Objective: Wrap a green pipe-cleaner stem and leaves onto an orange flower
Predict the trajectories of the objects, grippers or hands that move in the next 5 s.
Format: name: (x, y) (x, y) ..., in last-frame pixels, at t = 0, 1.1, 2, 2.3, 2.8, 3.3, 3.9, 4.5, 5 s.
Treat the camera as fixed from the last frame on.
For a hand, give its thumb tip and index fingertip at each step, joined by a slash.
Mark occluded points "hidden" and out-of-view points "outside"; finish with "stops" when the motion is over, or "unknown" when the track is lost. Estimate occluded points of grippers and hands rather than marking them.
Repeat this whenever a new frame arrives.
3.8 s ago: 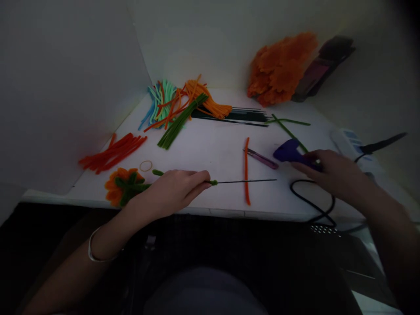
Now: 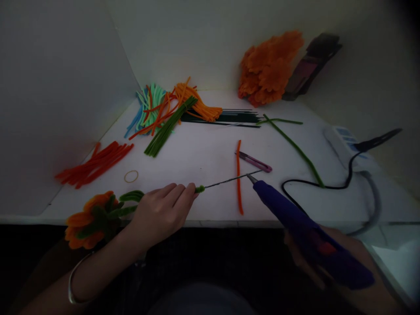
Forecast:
orange pipe-cleaner flower with stem and leaves: (128, 208) (124, 194) (125, 190) (128, 191) (132, 192) (130, 195) (112, 191) (119, 193) (109, 215)
green pipe cleaner: (298, 149) (296, 146) (235, 162) (225, 161) (227, 160) (219, 163) (249, 156) (181, 260) (208, 172)
blue hot glue gun: (303, 229) (269, 163) stops
left hand: (194, 194)/(195, 187) (191, 190)/(190, 189) (198, 200)/(189, 212) (203, 212)/(186, 211) (202, 211)/(185, 210) (200, 204)/(184, 211) (193, 178)/(176, 190) (188, 183)/(183, 189) (200, 217)/(185, 221)
right hand: (304, 246)/(288, 238) (296, 136)/(301, 138) (249, 153)/(240, 155) (237, 153)/(230, 155) (239, 150)/(231, 154) (228, 157)/(221, 159) (221, 182)/(209, 183) (220, 253)/(206, 249) (216, 165)/(211, 166)

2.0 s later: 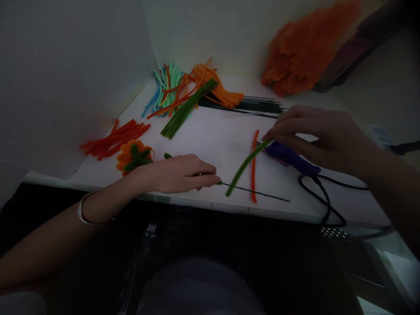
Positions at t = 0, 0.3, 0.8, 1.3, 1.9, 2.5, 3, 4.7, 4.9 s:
orange pipe-cleaner flower with stem and leaves: (150, 162) (151, 164) (154, 166) (153, 168) (141, 160) (143, 165) (139, 180) (159, 169) (162, 168)
green pipe cleaner: (264, 145) (252, 144) (253, 143) (241, 147) (278, 141) (221, 219) (231, 154) (262, 175) (252, 139)
left hand: (219, 180)/(206, 191) (222, 192)/(203, 190) (220, 191)/(201, 190) (219, 185)/(202, 189) (219, 156)/(199, 167) (208, 164)/(201, 169) (224, 193)/(208, 196) (216, 176)/(215, 180) (218, 182)/(217, 186)
right hand: (279, 138)/(267, 139) (266, 137)/(255, 140) (268, 134)/(257, 139) (251, 143)/(242, 144) (239, 167)/(226, 167) (248, 224)/(226, 223) (238, 149)/(232, 150) (293, 178)/(274, 173) (268, 142)/(259, 140)

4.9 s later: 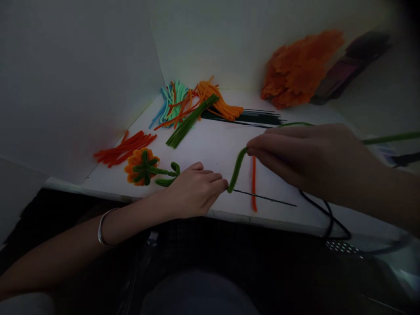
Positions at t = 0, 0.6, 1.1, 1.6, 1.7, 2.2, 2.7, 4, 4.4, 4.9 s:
orange pipe-cleaner flower with stem and leaves: (167, 176) (169, 178) (156, 171) (159, 172) (158, 173) (162, 165) (165, 165) (153, 171) (147, 169) (152, 167)
green pipe cleaner: (245, 151) (247, 149) (228, 184) (221, 221) (220, 218) (232, 224) (259, 152) (238, 211) (241, 225) (252, 205)
left hand: (218, 189)/(217, 194) (218, 193)/(217, 197) (215, 168)/(218, 170) (214, 171)/(217, 172) (215, 170)/(218, 169) (214, 171)/(223, 163) (221, 184)/(221, 178) (213, 178)/(213, 179) (210, 173)/(211, 173) (211, 187)/(213, 187)
right hand: (259, 154)/(254, 152) (257, 152)/(252, 150) (243, 187)/(235, 189) (237, 229)/(226, 231) (238, 224)/(228, 229) (257, 227)/(241, 234) (277, 155)/(273, 149) (272, 209)/(250, 208) (273, 221)/(251, 217) unknown

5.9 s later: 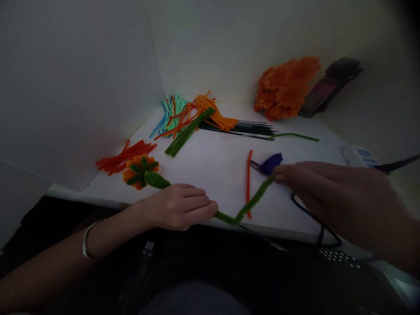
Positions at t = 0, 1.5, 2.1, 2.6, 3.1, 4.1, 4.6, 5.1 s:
orange pipe-cleaner flower with stem and leaves: (157, 181) (148, 179) (156, 171) (164, 173) (161, 175) (162, 176) (163, 184) (170, 186)
green pipe cleaner: (257, 196) (241, 194) (256, 204) (261, 188) (250, 194) (251, 200) (256, 199) (268, 197)
left hand: (208, 207)/(213, 206) (208, 186)/(218, 184) (211, 197)/(221, 195) (214, 193)/(223, 191) (212, 189)/(222, 186) (211, 186)/(220, 185) (226, 194)/(234, 179) (248, 203)/(243, 208)
right hand: (287, 192)/(270, 189) (264, 207)/(256, 212) (287, 211)/(262, 203) (285, 191)/(268, 190) (275, 204)/(263, 207) (264, 208)/(257, 211) (270, 220)/(267, 226) (275, 195)/(267, 195)

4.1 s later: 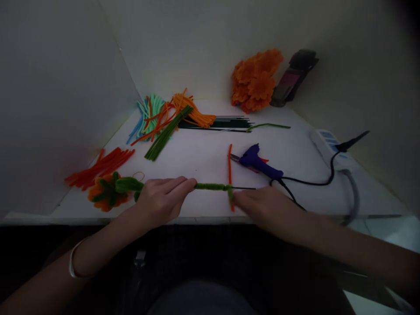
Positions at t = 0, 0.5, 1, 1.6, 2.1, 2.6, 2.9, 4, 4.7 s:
orange pipe-cleaner flower with stem and leaves: (133, 186) (135, 193) (142, 195) (139, 195) (134, 188) (126, 203) (132, 192) (122, 200) (125, 196)
green pipe cleaner: (230, 193) (232, 193) (243, 189) (233, 189) (231, 193) (221, 186) (230, 192) (219, 186) (223, 197)
left hand: (187, 188)/(196, 184) (203, 193)/(210, 176) (222, 199)/(219, 204) (217, 198)/(221, 198) (205, 200)/(215, 198) (199, 184)/(204, 182) (199, 200)/(207, 201) (198, 192)/(199, 193) (192, 199)/(197, 202)
right hand: (242, 200)/(237, 203) (245, 211)/(244, 217) (249, 186)/(243, 186) (228, 186)/(230, 195) (241, 185)/(239, 191) (230, 209)/(231, 213) (245, 184)/(242, 182) (236, 194)/(234, 196) (239, 188)/(240, 192)

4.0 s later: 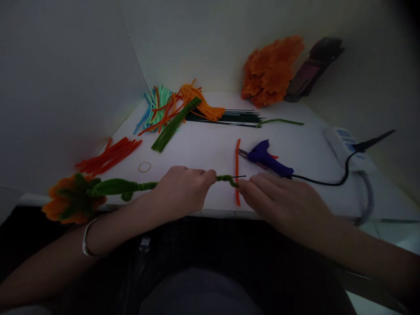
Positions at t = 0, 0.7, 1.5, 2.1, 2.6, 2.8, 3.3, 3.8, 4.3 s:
orange pipe-cleaner flower with stem and leaves: (131, 186) (135, 183) (134, 181) (139, 176) (142, 188) (143, 187) (144, 185) (134, 176) (142, 174)
green pipe cleaner: (229, 179) (233, 191) (233, 185) (232, 186) (231, 181) (236, 179) (236, 178) (235, 188) (236, 185)
left hand: (207, 184)/(207, 185) (200, 190)/(205, 194) (199, 187)/(208, 187) (203, 186)/(215, 181) (218, 187)/(225, 177) (229, 183)/(231, 187) (227, 181)/(230, 183) (215, 190)/(221, 190) (223, 187)/(228, 188)
right hand: (247, 188)/(243, 190) (251, 182)/(251, 187) (249, 186)/(252, 189) (251, 190)/(254, 190) (250, 185)/(251, 184) (251, 182)/(249, 184) (241, 185)/(241, 190) (251, 191)/(251, 193) (243, 182)/(242, 182)

